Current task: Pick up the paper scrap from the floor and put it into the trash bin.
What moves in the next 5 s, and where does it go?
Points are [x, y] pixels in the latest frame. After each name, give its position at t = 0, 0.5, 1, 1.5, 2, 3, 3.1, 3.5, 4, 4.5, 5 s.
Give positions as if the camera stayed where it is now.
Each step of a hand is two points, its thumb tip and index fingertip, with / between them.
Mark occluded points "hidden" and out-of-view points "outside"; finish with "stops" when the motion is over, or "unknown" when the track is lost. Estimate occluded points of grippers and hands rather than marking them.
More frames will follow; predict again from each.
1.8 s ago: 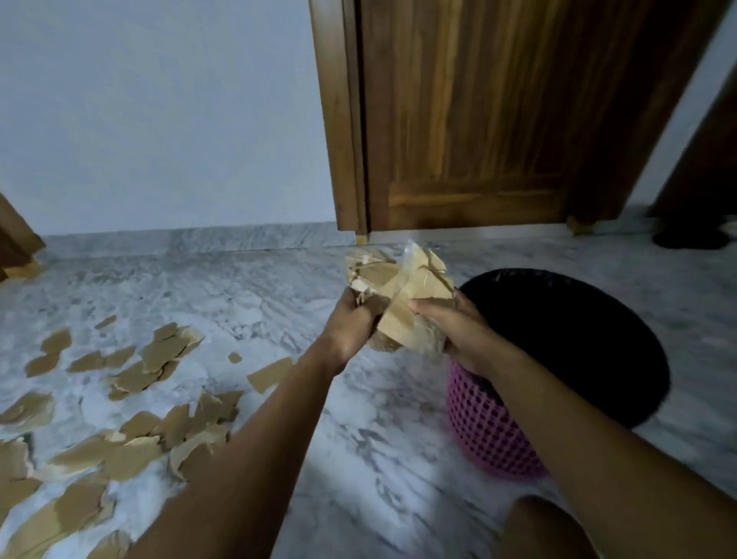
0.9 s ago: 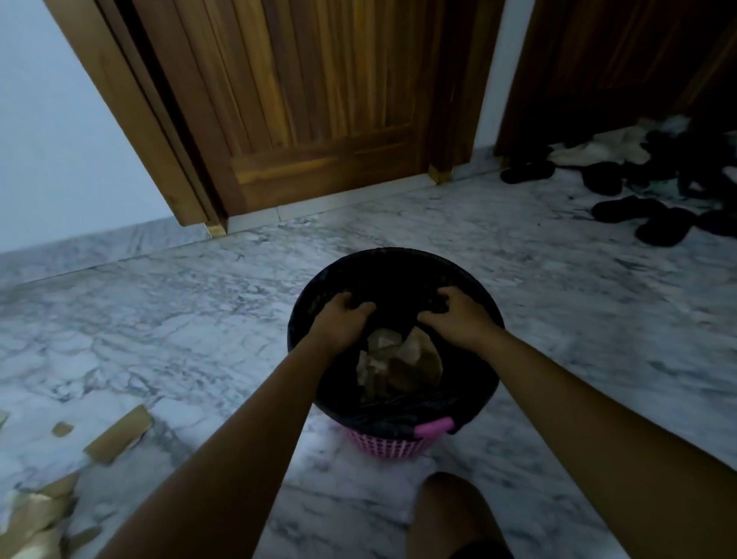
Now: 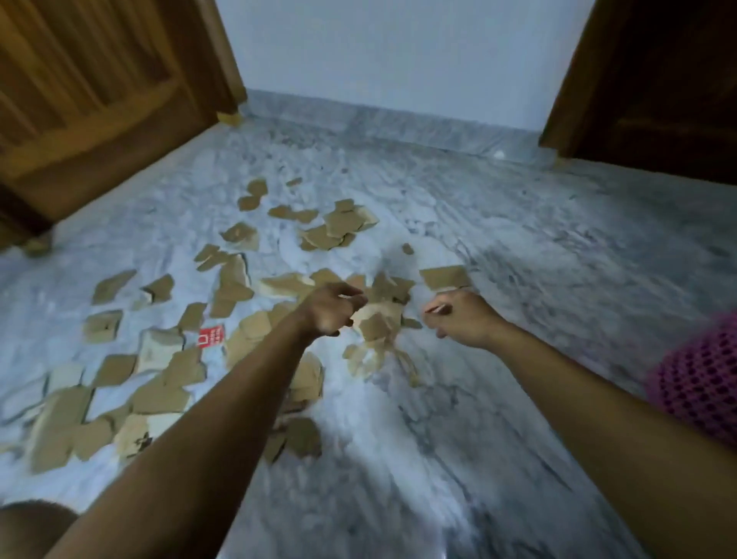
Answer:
bunch of torn cardboard scraps: hidden [213, 442] [233, 450] [252, 443] [282, 439] [240, 410] [243, 407] [244, 404] [251, 371] [310, 391] [334, 404]
bunch of brown cardboard scraps: [304, 380] [304, 380] [304, 380] [304, 380] [294, 391] [314, 397] [314, 407] [328, 421] [362, 357] [392, 353] [397, 352]
left hand: [365, 295]/[366, 299] [247, 379]/[247, 369] [232, 449]/[217, 432] [252, 454]/[243, 448] [292, 435]/[282, 412] [249, 415]/[238, 407] [247, 410]/[236, 405] [245, 402]/[234, 385] [253, 374]/[257, 375] [307, 377]/[305, 391] [331, 410]/[326, 396]
right hand: [422, 314]/[421, 317] [299, 391]/[298, 371] [289, 452]/[298, 426] [313, 380]/[321, 377] [294, 401]/[283, 383] [297, 406]/[297, 374] [304, 412]/[297, 382] [312, 421]/[317, 404] [351, 358]/[357, 343] [378, 359]/[389, 335] [385, 358]/[393, 336]

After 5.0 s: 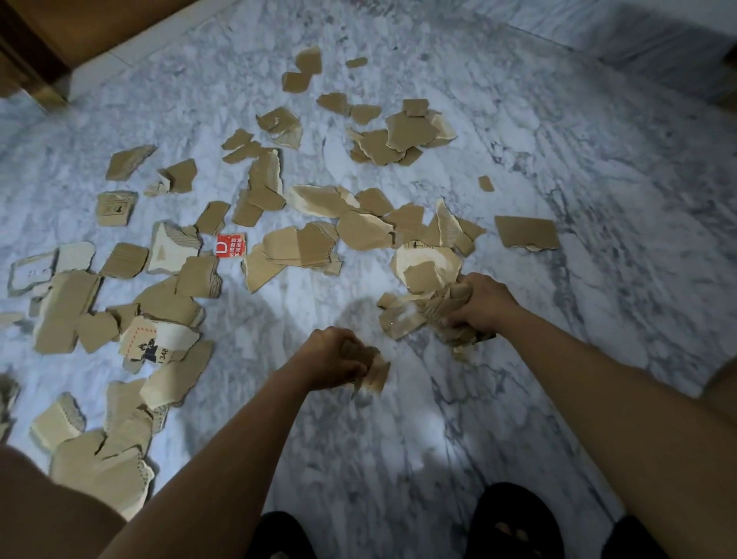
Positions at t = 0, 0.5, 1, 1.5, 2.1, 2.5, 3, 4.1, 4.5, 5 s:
bunch of torn cardboard scraps: [368, 367] [374, 393] [371, 390] [330, 350] [336, 384] [316, 371] [373, 500] [337, 402] [333, 400] [333, 333]
bunch of brown cardboard scraps: [451, 313] [443, 325] [439, 328] [429, 290] [388, 322] [388, 323] [392, 311] [423, 297] [421, 296] [425, 290]
left hand: [363, 368]/[358, 349] [386, 414]/[375, 345] [365, 387]/[364, 368] [329, 346]/[313, 338] [336, 383]/[330, 370] [322, 354]/[314, 351] [372, 471]/[382, 459] [339, 416]/[325, 351] [336, 403]/[331, 375] [346, 312]/[329, 322]
right hand: [440, 324]/[456, 298] [428, 317]/[469, 289] [426, 329]/[453, 313] [427, 298]/[449, 260] [391, 334]/[377, 289] [387, 335]/[389, 298] [382, 325]/[389, 273] [417, 315]/[430, 277] [407, 304]/[423, 271] [415, 291]/[416, 274]

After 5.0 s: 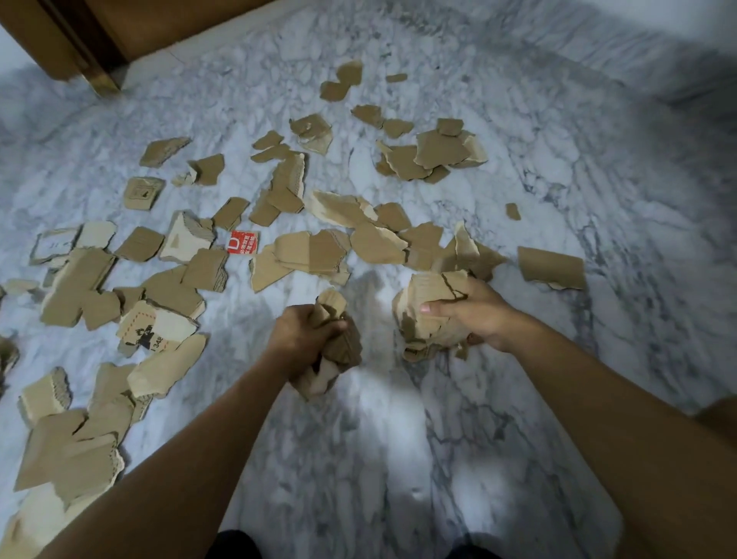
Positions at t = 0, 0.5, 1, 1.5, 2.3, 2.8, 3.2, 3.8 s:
bunch of torn cardboard scraps: [328, 343] [380, 324] [429, 334] [428, 330] [379, 274] [355, 301] [413, 290] outside
bunch of brown cardboard scraps: [432, 312] [471, 318] [549, 268] [539, 279] [481, 325] [464, 342] [517, 320] outside
left hand: [345, 323]/[326, 332] [395, 306]/[380, 309] [436, 332]/[430, 294] [429, 356]/[431, 281] [394, 300]/[376, 283] [365, 321]/[358, 298] [417, 311]/[417, 291] outside
right hand: [421, 312]/[425, 294] [454, 313]/[464, 303] [523, 268]/[540, 260] [522, 288]/[565, 259] [463, 334]/[480, 327] [449, 346]/[465, 338] [490, 315]/[501, 310] outside

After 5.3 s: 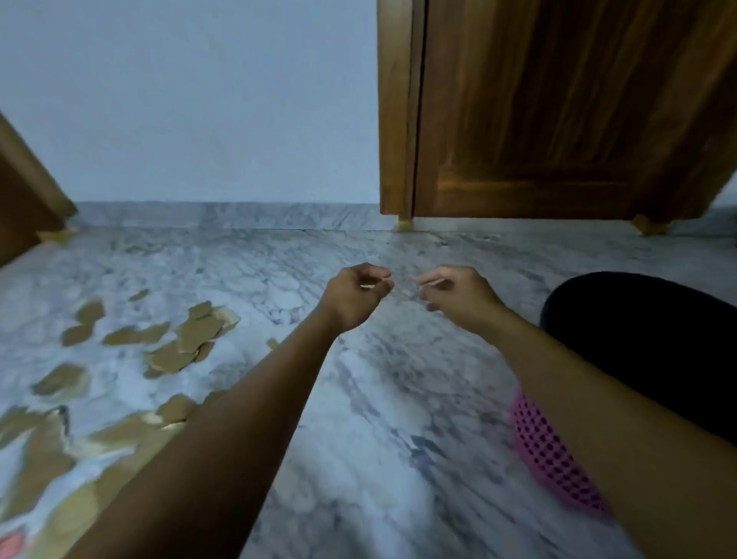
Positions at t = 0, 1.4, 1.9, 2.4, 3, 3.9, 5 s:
stack of cardboard scraps: hidden [201, 411] [198, 411] [199, 388] [248, 403] [219, 365] [240, 365]
stack of corrugated cardboard scraps: hidden [229, 404] [229, 397] [244, 331] [251, 349] [277, 414] [281, 410]
left hand: [392, 282]/[390, 278] [211, 423]/[200, 390] [209, 419]/[193, 404] [205, 395]/[196, 399] [253, 409]/[231, 395] [228, 374]/[218, 369] [245, 363]/[238, 358]
right hand: [420, 290]/[416, 287] [235, 406]/[251, 379] [237, 397]/[247, 383] [244, 325]/[260, 332] [250, 358]/[277, 342] [282, 423]/[273, 398] [287, 417]/[281, 404]

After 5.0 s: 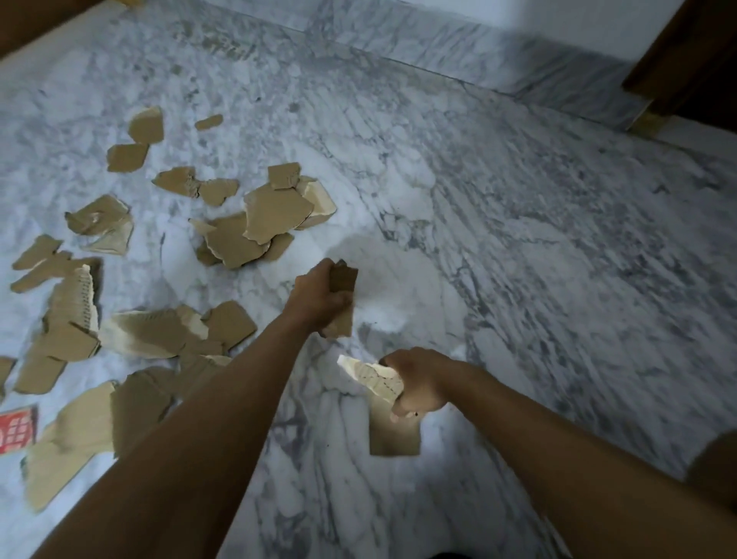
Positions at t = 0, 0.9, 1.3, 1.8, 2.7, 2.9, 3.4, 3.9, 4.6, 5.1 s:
stack of cardboard scraps: [340, 300] [146, 408] [165, 398] [163, 371] [147, 459] [155, 457] [112, 441] [174, 360] [80, 377] [98, 466]
stack of corrugated cardboard scraps: [386, 403] [222, 371] [219, 377] [318, 388] [260, 394] [201, 386] [198, 388] [219, 348] [199, 351] [193, 356]
left hand: [345, 295]/[337, 283] [116, 437]/[106, 427] [143, 430]/[139, 379] [141, 388]/[137, 341] [103, 503]/[132, 425] [124, 486]/[146, 418] [77, 482]/[81, 449] [142, 397]/[166, 349] [46, 397]/[10, 356] [59, 515]/[54, 450]
right hand: [392, 417]/[384, 381] [205, 376]/[254, 335] [189, 413]/[234, 366] [300, 413]/[335, 385] [252, 417]/[277, 401] [178, 418]/[201, 373] [184, 414]/[200, 374] [205, 371]/[230, 349] [171, 372]/[209, 345] [185, 377]/[200, 349]

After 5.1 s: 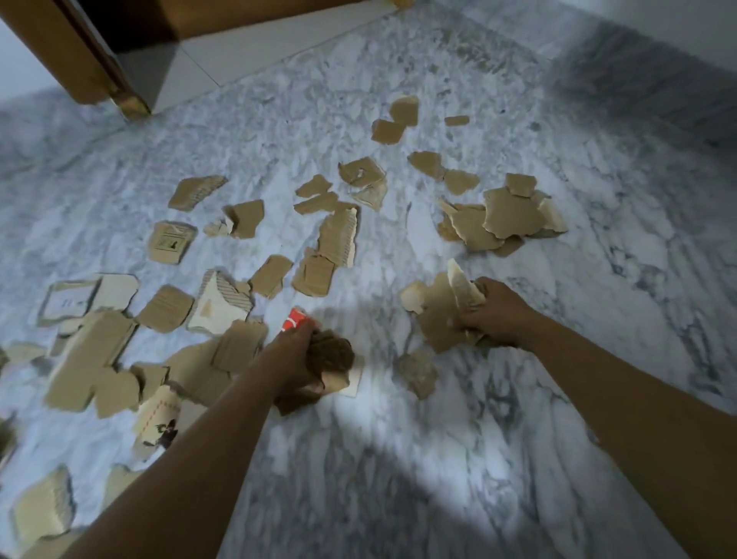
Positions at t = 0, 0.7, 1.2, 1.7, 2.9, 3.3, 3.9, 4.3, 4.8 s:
stack of cardboard scraps: [322, 364] [325, 348] [366, 307] [701, 301] hidden hidden hidden hidden hidden
stack of corrugated cardboard scraps: [447, 308] [413, 376] [443, 317] outside hidden hidden hidden hidden hidden
left hand: [326, 388]/[319, 338] [325, 369]/[315, 338] [381, 309]/[377, 296] outside unknown
right hand: [449, 322]/[464, 305] [409, 380]/[428, 346] [430, 318]/[441, 316] outside unknown

